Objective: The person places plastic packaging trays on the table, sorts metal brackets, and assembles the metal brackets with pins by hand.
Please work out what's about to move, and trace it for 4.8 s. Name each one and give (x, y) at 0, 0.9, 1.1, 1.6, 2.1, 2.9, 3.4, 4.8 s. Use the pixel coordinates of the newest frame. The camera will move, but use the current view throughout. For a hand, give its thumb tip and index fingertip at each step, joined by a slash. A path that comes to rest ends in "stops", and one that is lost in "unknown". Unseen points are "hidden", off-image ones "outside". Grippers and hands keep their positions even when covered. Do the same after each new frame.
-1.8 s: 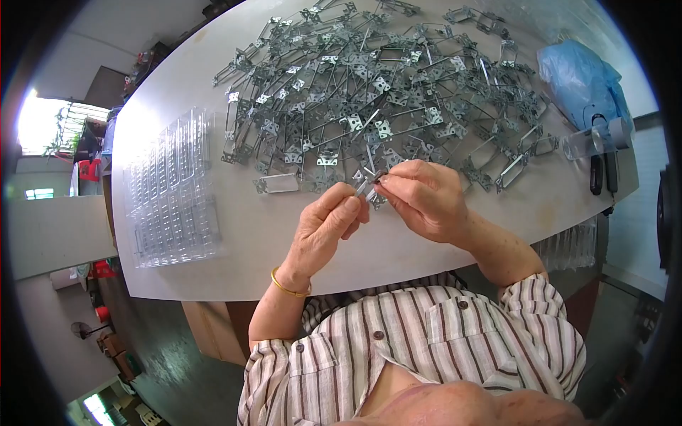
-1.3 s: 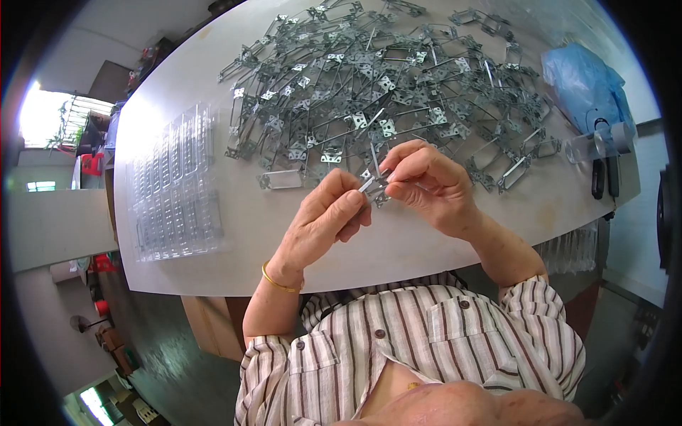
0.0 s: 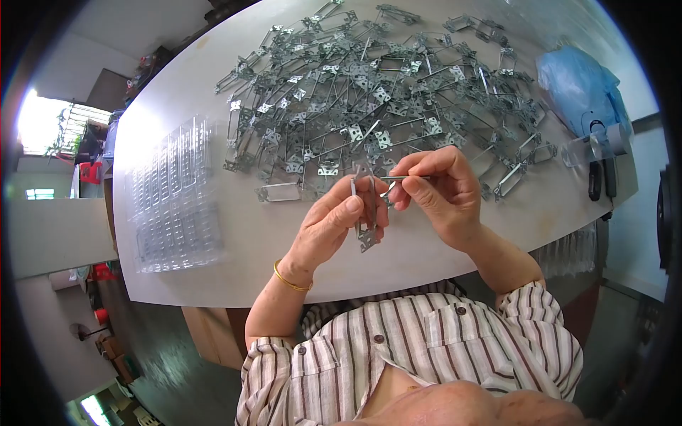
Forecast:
metal bracket: (363, 209) (365, 212) (366, 211) (359, 208) (369, 207) (353, 200) (354, 211) (357, 200)
thin metal pin: (399, 178) (392, 181) (392, 181) (383, 182) (381, 189) (379, 177) (389, 180) (376, 190)
left hand: (354, 197)/(383, 186) (362, 203)/(389, 194) (362, 203)/(389, 194) (377, 214)/(373, 189) (380, 224)/(376, 190) (348, 202)/(373, 188) (363, 220)/(369, 198) (355, 205)/(374, 194)
right hand: (412, 185)/(417, 172) (405, 191)/(411, 181) (403, 192)/(410, 182) (392, 192)/(391, 177) (387, 194)/(390, 189) (388, 188)/(383, 177) (387, 189)/(376, 182) (383, 199)/(385, 194)

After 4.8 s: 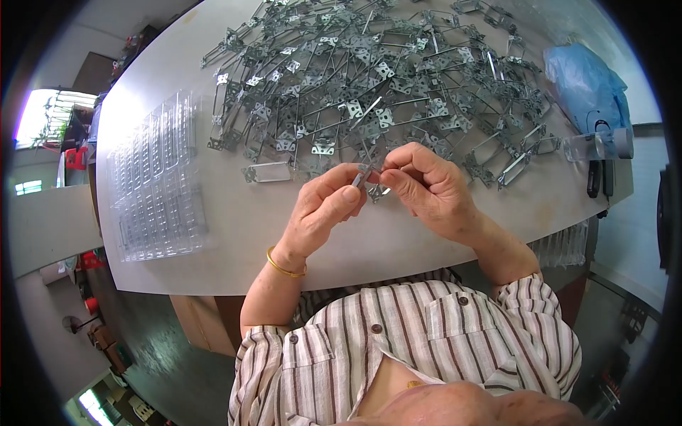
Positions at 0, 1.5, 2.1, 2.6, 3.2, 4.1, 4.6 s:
metal bracket: (358, 182) hidden (357, 185) (170, 191) (102, 199) (122, 177) hidden
thin metal pin: (378, 171) hidden hidden hidden (266, 276) (269, 262) (261, 262)
left hand: (356, 188)/(376, 176) (331, 169)/(324, 139) (355, 207)/(351, 192) (252, 227)/(245, 224) (105, 207)/(106, 209) (118, 184)/(118, 184) (106, 148)/(105, 147)
right hand: (387, 181)/(388, 177) (421, 154)/(412, 145) (405, 171)/(397, 164) (362, 211)/(358, 210) (271, 282)/(268, 277) (269, 270)/(267, 264) (270, 269)/(268, 264)

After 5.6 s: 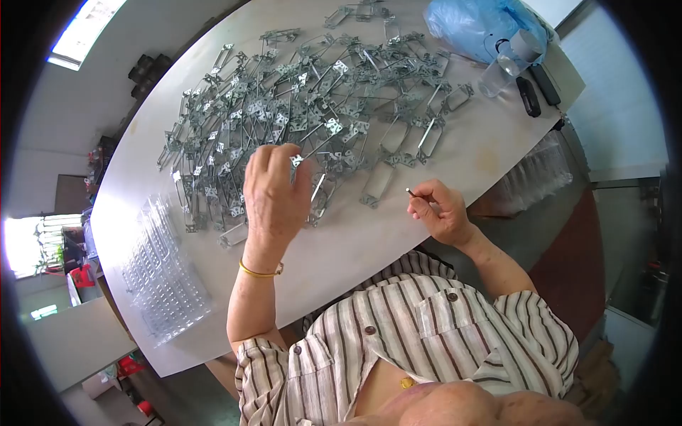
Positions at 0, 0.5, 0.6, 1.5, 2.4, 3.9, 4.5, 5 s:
thin metal pin: (415, 195) (412, 186) (412, 186) (404, 185) (312, 206) (328, 179) (311, 211) (320, 207)
metal bracket: hidden hidden hidden (305, 186) (297, 216) (310, 230) (291, 220) (293, 221)
left hand: (304, 164)/(296, 151) (313, 151)/(303, 136) (313, 152)/(303, 137) (293, 181)/(318, 182) (281, 222)/(311, 221) (292, 236)/(319, 233) (272, 229)/(305, 222) (279, 235)/(299, 221)
right hand: (414, 201)/(415, 197) (414, 195)/(416, 193) (413, 195)/(414, 193) (406, 196)/(404, 193) (319, 213)/(316, 210) (327, 184)/(326, 187) (316, 218)/(315, 215) (317, 216)/(316, 207)

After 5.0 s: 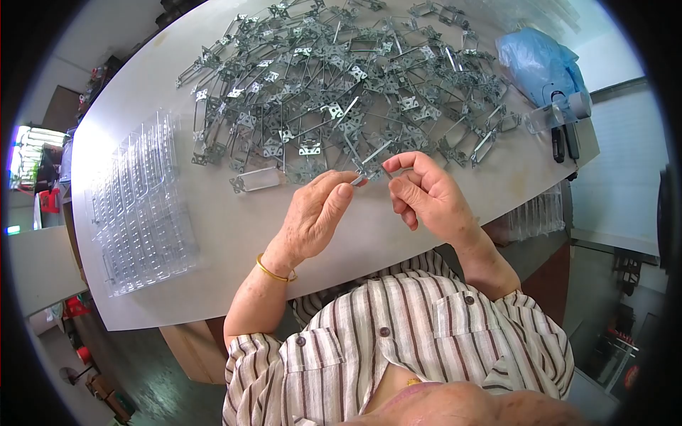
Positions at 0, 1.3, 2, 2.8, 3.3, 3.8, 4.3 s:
thin metal pin: (396, 171) (395, 181) (386, 182) (396, 174) (385, 191) (370, 182) (375, 184)
metal bracket: (362, 177) (370, 184) (371, 182) (359, 186) (339, 197) (348, 210) (359, 188)
left hand: (350, 186)/(360, 181) (349, 179)/(374, 198) (362, 193)/(365, 182) (342, 223)/(357, 155) (324, 194)/(346, 163) (345, 196)/(371, 196) (359, 194)/(369, 199)
right hand: (394, 179)/(386, 171) (399, 191)/(408, 182) (391, 190)/(393, 194) (405, 181)/(399, 179) (394, 196)/(388, 193) (381, 193)/(381, 191) (388, 199)/(387, 184)

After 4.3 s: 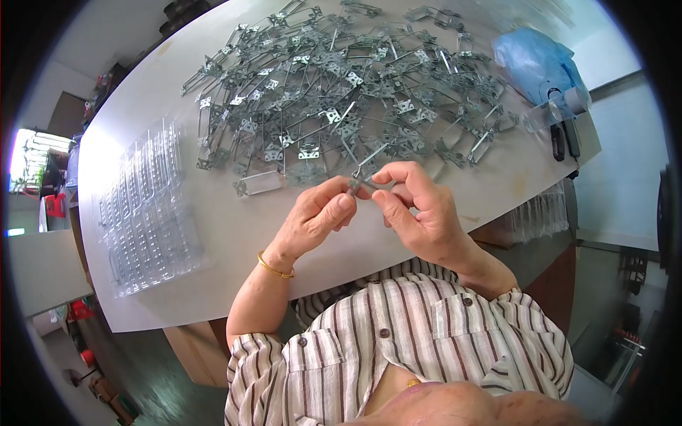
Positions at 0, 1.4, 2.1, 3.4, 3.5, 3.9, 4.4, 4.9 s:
thin metal pin: (369, 184) (483, 247) (455, 204) (557, 270) (547, 291) (572, 340) (585, 374) (590, 393)
metal bracket: (354, 189) (416, 253) (362, 273) (586, 287) (579, 302) (585, 371) (609, 366) (619, 363)
left hand: (353, 194)/(365, 199) (415, 261)/(412, 265) (361, 277)/(372, 269) (594, 285)/(579, 288) (586, 300)/(572, 303) (588, 371)/(578, 374) (612, 366)/(605, 368) (622, 361)/(618, 363)
right hand: (382, 199)/(380, 184) (481, 254)/(485, 251) (452, 210)/(460, 212) (555, 273)/(557, 270) (547, 293)/(545, 292) (550, 395)/(546, 395) (586, 395)/(585, 394) (589, 394)/(589, 394)

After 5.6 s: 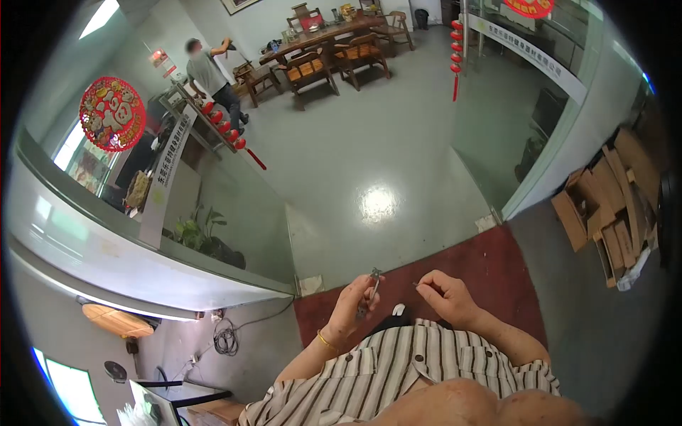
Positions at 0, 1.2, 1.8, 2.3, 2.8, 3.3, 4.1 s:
thin metal pin: (417, 284) (454, 257) (447, 288) (388, 422) outside outside outside
metal bracket: (370, 293) (429, 303) (428, 329) outside outside outside outside
left hand: (365, 278)/(381, 280) (411, 298)/(425, 286) (407, 328)/(423, 312) outside outside outside outside
right hand: (422, 290)/(422, 290) (464, 254)/(456, 257) (456, 284)/(451, 284) (393, 421)/(393, 416) outside outside outside

